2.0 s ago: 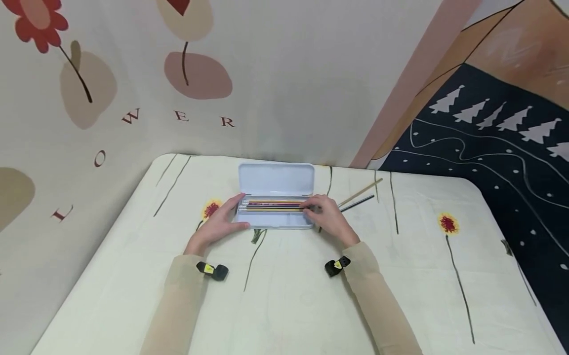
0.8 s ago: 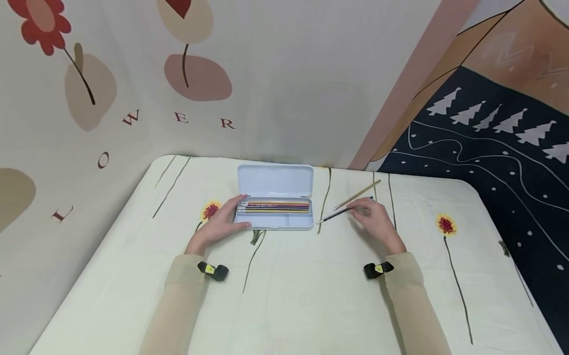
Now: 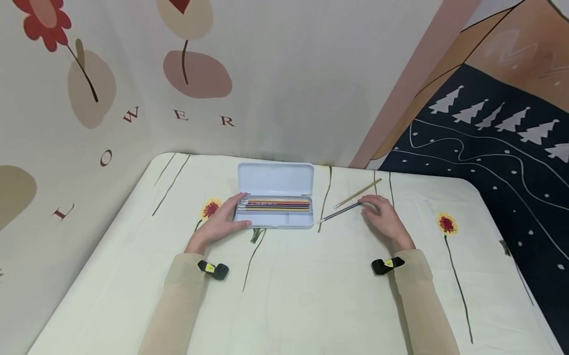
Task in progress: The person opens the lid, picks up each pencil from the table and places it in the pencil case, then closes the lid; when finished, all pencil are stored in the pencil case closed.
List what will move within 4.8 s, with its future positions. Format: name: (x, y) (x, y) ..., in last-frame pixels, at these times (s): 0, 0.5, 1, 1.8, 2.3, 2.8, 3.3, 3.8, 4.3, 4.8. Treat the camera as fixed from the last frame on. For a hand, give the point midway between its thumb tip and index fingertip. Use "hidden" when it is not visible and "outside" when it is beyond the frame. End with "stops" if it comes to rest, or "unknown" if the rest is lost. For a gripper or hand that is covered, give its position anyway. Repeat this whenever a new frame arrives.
dark blue pencil: (346, 209) (347, 221) (346, 221) (346, 214) (334, 211) (316, 209) (302, 206) (288, 205) (276, 205) (276, 201)
right hand: (355, 205) (354, 212) (353, 217) (353, 211) (341, 208) (324, 208) (310, 205) (296, 205) (283, 205) (289, 203)

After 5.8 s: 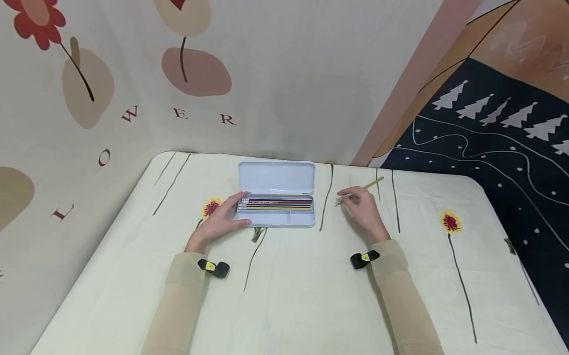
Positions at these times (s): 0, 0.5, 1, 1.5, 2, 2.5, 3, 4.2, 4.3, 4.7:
yellow pencil: (360, 190) (359, 192) (359, 192) (364, 198) (359, 199) (358, 199) (353, 200) (313, 206) (310, 205) (294, 205)
right hand: (333, 195) (350, 190) (359, 187) (359, 196) (359, 200) (359, 201) (352, 202) (315, 209) (312, 208) (296, 208)

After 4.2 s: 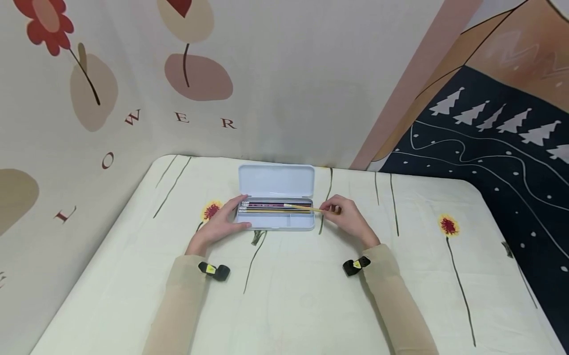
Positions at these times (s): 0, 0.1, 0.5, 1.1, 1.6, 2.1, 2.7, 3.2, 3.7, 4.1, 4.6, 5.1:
light blue pencil case: (276, 198) (276, 198) (276, 198) (276, 198) (276, 198) (276, 198) (276, 198) (276, 200) (276, 203) (276, 205) (275, 210) (276, 212)
yellow pencil: (313, 209) (309, 208) (293, 208) (274, 207) (275, 205) (276, 205) hidden hidden hidden hidden hidden hidden
right hand: (315, 212) (311, 211) (296, 211) (274, 208) (275, 202) (288, 194) (301, 175) (301, 178) (304, 183) (305, 186) (308, 195) (302, 207)

